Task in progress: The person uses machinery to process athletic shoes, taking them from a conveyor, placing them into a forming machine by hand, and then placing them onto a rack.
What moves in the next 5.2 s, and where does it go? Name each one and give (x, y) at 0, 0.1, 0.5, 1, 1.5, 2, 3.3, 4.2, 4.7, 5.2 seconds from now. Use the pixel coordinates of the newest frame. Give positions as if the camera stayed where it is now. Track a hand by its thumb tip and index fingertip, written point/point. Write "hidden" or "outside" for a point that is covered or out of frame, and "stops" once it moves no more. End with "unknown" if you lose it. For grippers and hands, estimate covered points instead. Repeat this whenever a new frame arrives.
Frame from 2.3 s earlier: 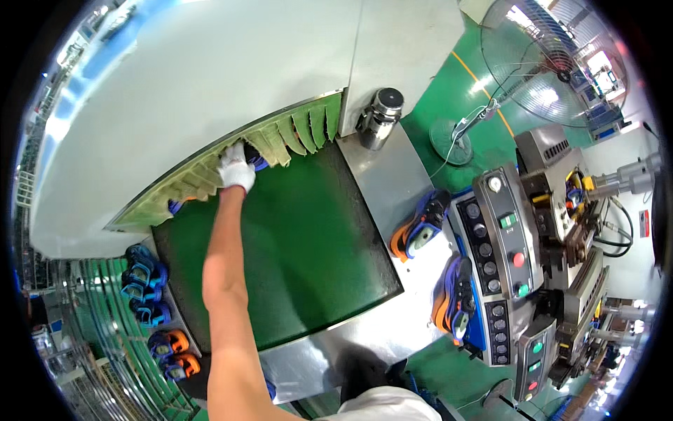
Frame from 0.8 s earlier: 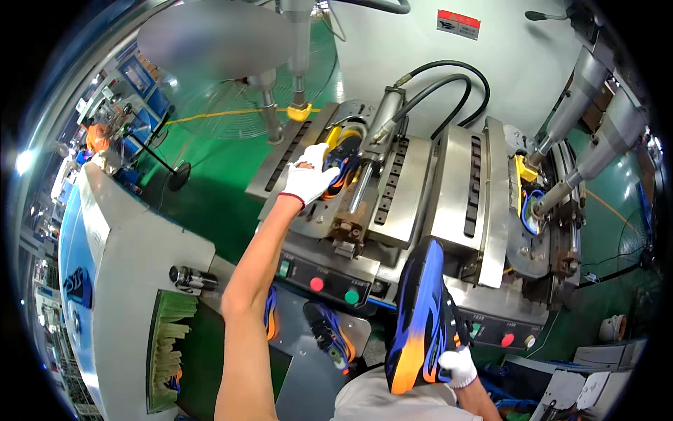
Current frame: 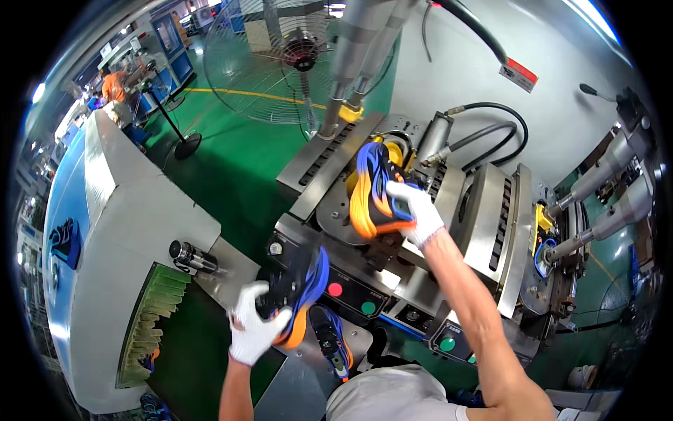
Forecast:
black, blue and orange sneaker: (332, 340) (332, 340) (332, 340) (332, 340) (340, 334) (388, 418) hidden hidden hidden hidden
black, blue and orange sneaker: (296, 295) (282, 338) (281, 394) (276, 383) (288, 380) (349, 389) outside stops
black, blue and orange sneaker: (381, 192) (370, 178) (380, 181) (378, 170) stops
black, blue and orange sneaker: (150, 359) (150, 359) (150, 359) (150, 359) (150, 359) (150, 359) (150, 359) (157, 357) (257, 393) (469, 397)
left hand: (289, 313)/(267, 289) (281, 355)/(260, 337) (285, 400)/(265, 398) (291, 394)/(275, 398) (292, 399)/(278, 391) (338, 417)/(325, 390) outside (149, 357)/(147, 358) (268, 397)/(265, 391) (484, 331)/(490, 298)
right hand: (392, 189)/(388, 185) (380, 166)/(379, 164) (379, 172)/(387, 172) (364, 306)/(361, 276) (340, 341)/(352, 325) outside/(403, 420) outside (451, 418)/(459, 409) (288, 406)/(283, 383) (459, 418)/(466, 398)

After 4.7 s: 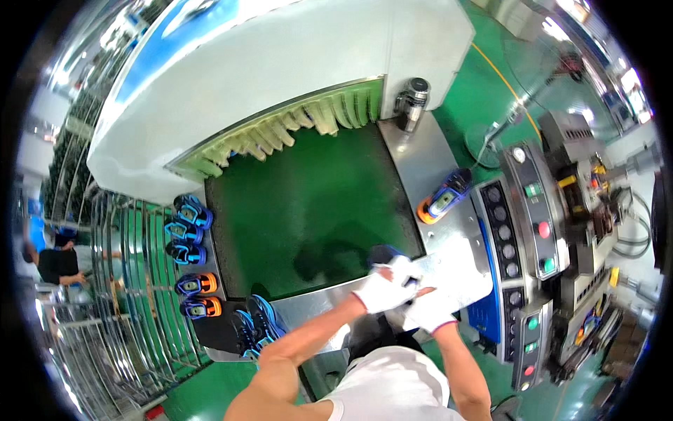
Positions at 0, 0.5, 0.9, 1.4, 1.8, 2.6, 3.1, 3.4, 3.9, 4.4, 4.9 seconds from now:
black, blue and orange sneaker: (601, 329) (601, 329) (584, 308) (594, 329) (478, 303) (455, 278) stops
black, blue and orange sneaker: (394, 272) (548, 380) (526, 407) (581, 372) (580, 312) (601, 327) stops
black, blue and orange sneaker: hidden hidden hidden hidden hidden (306, 129) (299, 136) (335, 158) (467, 278) (568, 323) (569, 309)
left hand: (410, 283)/(410, 275) (591, 324)/(605, 305) (581, 318)/(585, 298) (589, 327)/(593, 307) (468, 310)/(467, 278) (357, 194)/(358, 183) (306, 127)/(295, 120) (338, 169)/(324, 159) (464, 301)/(470, 279) (585, 213)/(595, 201) (578, 198)/(585, 190)
right hand: (408, 304)/(420, 277) (521, 392)/(530, 380) (497, 418)/(496, 413) (565, 378)/(565, 376) (580, 302)/(578, 307) (514, 328)/(541, 314) (480, 392)/(493, 391) (481, 361)/(498, 348) (451, 303)/(463, 281) (551, 357)/(557, 329) (555, 342)/(557, 332)

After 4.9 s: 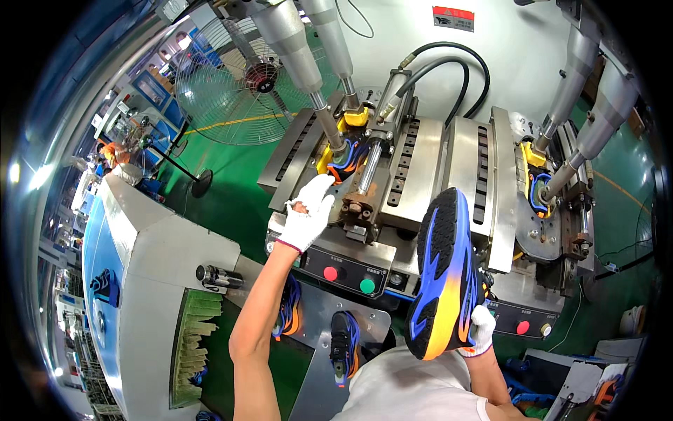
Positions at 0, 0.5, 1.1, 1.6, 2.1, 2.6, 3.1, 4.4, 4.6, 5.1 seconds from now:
black, blue and orange sneaker: (346, 159) (354, 155) (322, 174) (298, 360) (296, 367) (302, 373) (309, 366) hidden hidden hidden
black, blue and orange sneaker: (345, 346) (345, 346) (345, 346) (345, 346) (345, 346) (345, 346) (352, 362) hidden hidden hidden
black, blue and orange sneaker: (447, 276) (446, 281) (427, 254) (377, 162) (370, 148) (334, 157) stops
left hand: (329, 199)/(329, 181) (357, 170)/(336, 150) (321, 181)/(298, 163) (305, 375)/(286, 370) (316, 374)/(300, 375) (329, 380)/(306, 377) (319, 379)/(299, 366) outside/(561, 413) (473, 394)/(475, 383) (234, 381)/(222, 376)
right hand: (473, 313)/(463, 303) (461, 329)/(459, 301) (446, 282)/(448, 265) (368, 155)/(372, 154) (352, 140)/(359, 137) (366, 313)/(370, 279) (356, 366)/(361, 359) unknown

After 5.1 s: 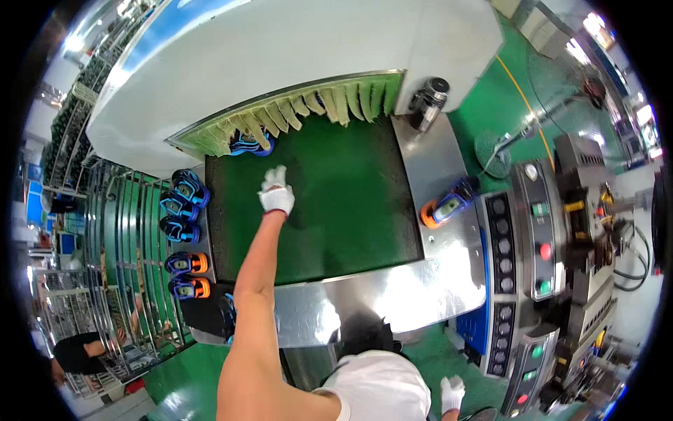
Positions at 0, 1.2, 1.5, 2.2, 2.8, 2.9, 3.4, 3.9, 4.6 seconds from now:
black, blue and orange sneaker: (590, 358) (590, 358) (590, 358) (584, 347) (463, 304) (446, 287) stops
black, blue and cyan sneaker: (251, 143) (502, 321) (522, 396) (524, 411) (572, 338) (574, 339) (580, 357) stops
black, blue and orange sneaker: hidden hidden hidden hidden hidden hidden hidden (310, 108) (347, 187)
left hand: (288, 186)/(282, 167) (518, 355)/(521, 349) (575, 377)/(585, 365) (584, 343)/(584, 336) (452, 311)/(450, 282) (435, 295)/(436, 267) (439, 291)/(442, 266) (311, 98)/(305, 94) (345, 202)/(333, 184)
right hand: (443, 380)/(454, 376) (487, 357)/(508, 337) (514, 407)/(519, 400) (505, 420)/(510, 420) (571, 327)/(569, 335) (571, 327)/(568, 337) (504, 338)/(531, 325) (471, 392)/(487, 385) (477, 318)/(494, 305)

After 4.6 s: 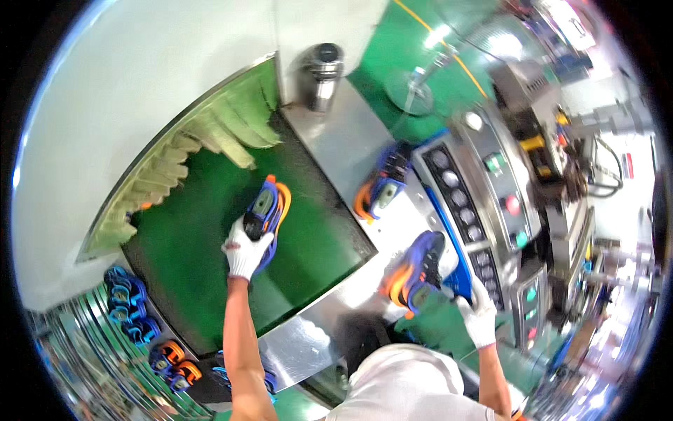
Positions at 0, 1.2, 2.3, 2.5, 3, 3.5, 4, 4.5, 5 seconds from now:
black, blue and orange sneaker: (414, 273) (414, 273) (414, 273) (414, 273) (414, 273) (414, 273) (414, 273) (445, 301) (467, 419)
black, blue and orange sneaker: (564, 140) (564, 140) (550, 140) (564, 158) (402, 259) (390, 261) (383, 258) (417, 277) (489, 395)
black, blue and orange sneaker: (265, 219) (565, 278) (558, 268) (573, 223) (521, 144) (543, 146) (555, 140) stops
left hand: (270, 234)/(249, 218) (552, 160)/(556, 144) (551, 133)/(549, 110) (548, 156)/(548, 125) (389, 276)/(372, 258) (395, 277)/(367, 264) (383, 276)/(352, 258) (399, 290)/(378, 271) (475, 386)/(479, 373)
right hand: (460, 298)/(473, 277) (548, 310)/(548, 282) (547, 297)/(546, 282) (561, 246)/(558, 234) (516, 129)/(518, 132) (536, 131)/(532, 128) (436, 265)/(460, 237) (446, 307)/(448, 298) outside

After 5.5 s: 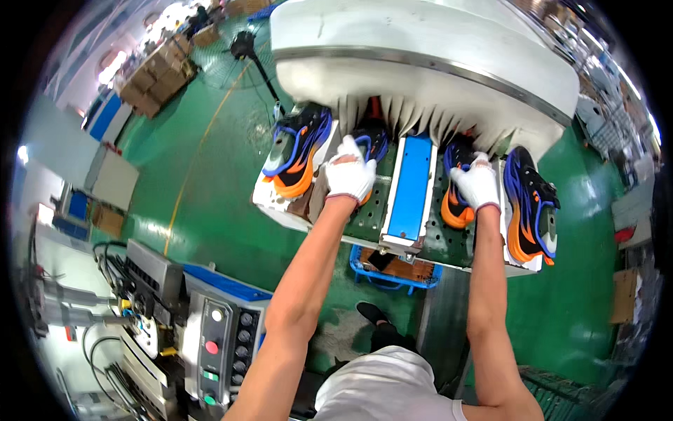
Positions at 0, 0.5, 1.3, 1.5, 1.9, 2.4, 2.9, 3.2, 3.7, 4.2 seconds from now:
black, blue and orange sneaker: (461, 181) (465, 154) (465, 154) (465, 154) (465, 154) (465, 154) (465, 154) (465, 154) (465, 154) hidden
black, blue and cyan sneaker: (133, 318) (133, 318) (133, 318) (133, 318) (133, 318) (133, 318) (133, 318) (158, 301) (155, 341) outside
black, blue and orange sneaker: hidden hidden outside outside outside outside (226, 349) (258, 329) (173, 310) (158, 288)
left hand: (371, 164)/(344, 140) (286, 395)/(283, 393) outside outside outside outside (158, 336)/(149, 336) (162, 296)/(154, 305) (153, 354)/(146, 353) outside
right hand: (454, 167)/(476, 159) (288, 332)/(278, 318) (286, 337)/(277, 329) (286, 358)/(278, 353) outside outside (243, 358)/(234, 342) (276, 345)/(272, 329) (180, 314)/(179, 301) (147, 290)/(151, 284)

